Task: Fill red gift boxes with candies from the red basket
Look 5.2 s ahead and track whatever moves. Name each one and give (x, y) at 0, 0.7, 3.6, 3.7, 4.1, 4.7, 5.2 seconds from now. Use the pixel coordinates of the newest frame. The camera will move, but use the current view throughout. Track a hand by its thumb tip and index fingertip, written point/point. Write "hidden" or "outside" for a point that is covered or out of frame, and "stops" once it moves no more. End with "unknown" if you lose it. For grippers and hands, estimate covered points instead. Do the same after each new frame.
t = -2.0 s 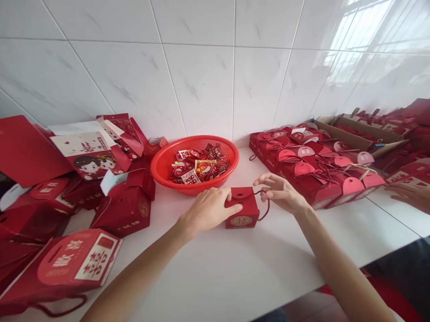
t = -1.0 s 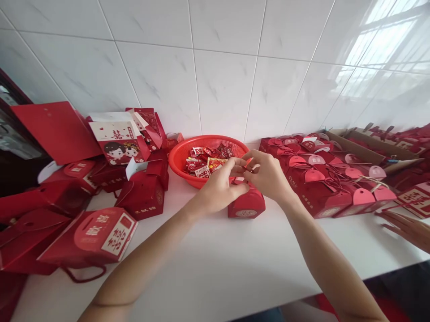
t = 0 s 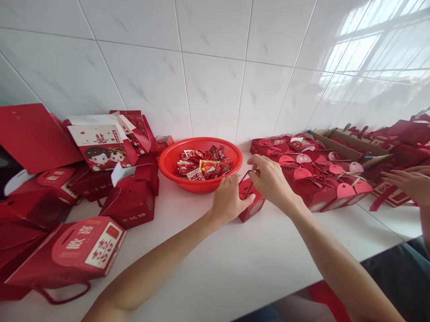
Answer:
small red gift box with round gold emblem and cord handle: (251, 199) (292, 203) hidden hidden hidden hidden hidden
red gift box with white double-happiness label: (73, 253) (73, 253) (73, 253) (73, 253) (73, 253) (84, 264) (215, 203)
left hand: (252, 195)/(244, 176) outside (274, 266)/(266, 273) (253, 233)/(246, 239) (108, 189)/(97, 197) (81, 262)/(71, 254) (217, 225)/(219, 228)
right hand: (254, 172)/(246, 168) (320, 180)/(318, 179) (255, 216)/(261, 214) (240, 232)/(242, 236) (207, 273)/(209, 278) (202, 264)/(210, 265) (232, 193)/(234, 199)

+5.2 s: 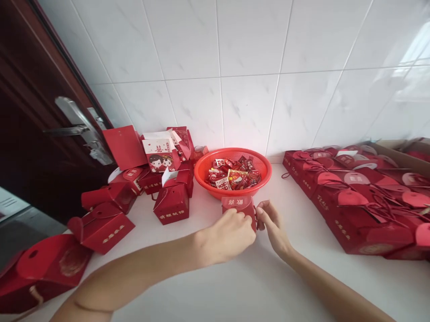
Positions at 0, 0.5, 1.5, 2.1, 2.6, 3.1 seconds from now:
red gift box with white double-happiness label: (239, 213) (243, 212) (239, 215) (236, 222) (232, 224) (229, 229)
left hand: (238, 236)/(240, 240) (242, 211)/(245, 215) (246, 230)/(250, 200) (211, 213)/(226, 208) (222, 236)/(231, 198) (216, 240)/(227, 208)
right hand: (256, 206)/(259, 213) (251, 210)/(254, 199) (255, 217)/(254, 214) (256, 220)/(252, 211) (246, 226)/(247, 210) (243, 229)/(246, 211)

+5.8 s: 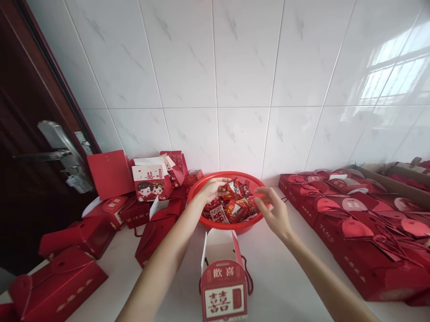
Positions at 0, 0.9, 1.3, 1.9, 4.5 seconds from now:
bunch of red and gold wrapped candies: hidden hidden hidden (239, 177) (253, 179)
left hand: (228, 185)/(232, 181) (233, 211)/(228, 211) (231, 214)/(237, 206) (235, 186)/(238, 181) unknown
right hand: (254, 199)/(254, 194) (253, 184)/(253, 178) (252, 184)/(252, 179) (247, 178)/(246, 181) (248, 182)/(248, 181)

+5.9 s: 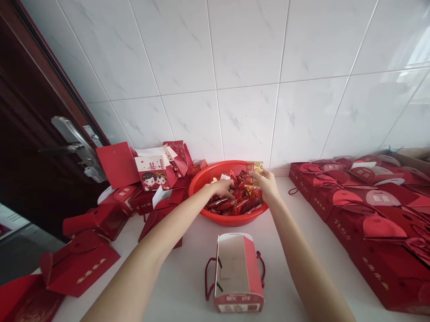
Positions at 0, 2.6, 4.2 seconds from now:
left hand: (232, 200)/(232, 192) (240, 184)/(238, 182) (245, 170)/(244, 165)

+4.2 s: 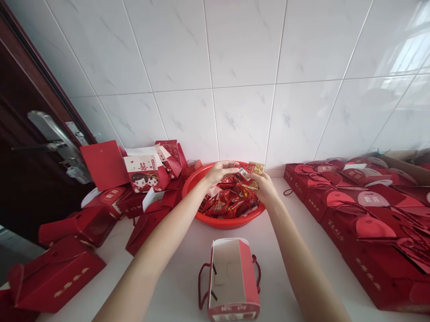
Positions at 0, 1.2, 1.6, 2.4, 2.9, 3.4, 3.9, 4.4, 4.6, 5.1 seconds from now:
bunch of red and gold wrapped candies: (251, 171) (254, 172) (259, 170) stops
left hand: (240, 172)/(240, 166) (246, 205)/(234, 201) (252, 197)/(244, 196) (244, 193)/(247, 184) (231, 206)/(237, 203) (235, 187)/(241, 184) (241, 213)/(249, 211) (244, 215)/(243, 209) (242, 199)/(237, 194) (235, 173)/(234, 181)
right hand: (244, 173)/(247, 169) (248, 172)/(251, 169) (254, 169)/(259, 167) stops

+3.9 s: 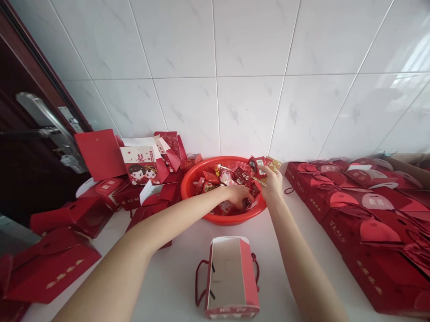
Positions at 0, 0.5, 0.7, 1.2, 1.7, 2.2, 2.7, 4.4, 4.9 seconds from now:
left hand: (241, 210)/(249, 208) (244, 212)/(244, 206) (243, 196)/(238, 191) (236, 169)/(235, 177) (241, 173)/(236, 176) (240, 169)/(239, 169) (232, 219)/(241, 219) (243, 215)/(248, 207) (246, 179)/(242, 176)

